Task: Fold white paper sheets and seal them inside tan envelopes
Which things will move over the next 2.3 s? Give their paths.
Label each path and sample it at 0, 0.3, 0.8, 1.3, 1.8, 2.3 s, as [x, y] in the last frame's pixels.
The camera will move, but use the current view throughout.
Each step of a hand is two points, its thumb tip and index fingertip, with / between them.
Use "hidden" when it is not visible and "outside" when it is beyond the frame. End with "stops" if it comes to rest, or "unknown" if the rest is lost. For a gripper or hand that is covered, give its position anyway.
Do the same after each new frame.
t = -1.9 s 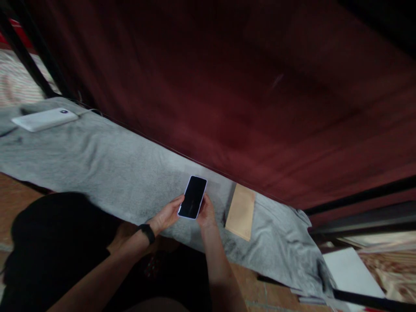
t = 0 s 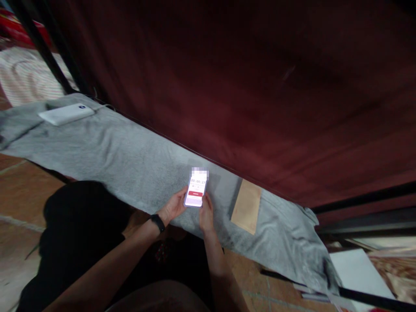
left hand: [191, 190]/[197, 186] [192, 190]/[196, 186] [185, 193]/[191, 183] [185, 200]/[192, 194] [185, 199]/[192, 194] [190, 189]/[194, 190]

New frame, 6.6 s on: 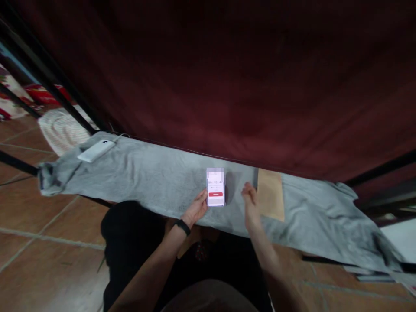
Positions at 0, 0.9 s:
right hand: [239, 193]/[239, 188] [221, 191]/[217, 188]

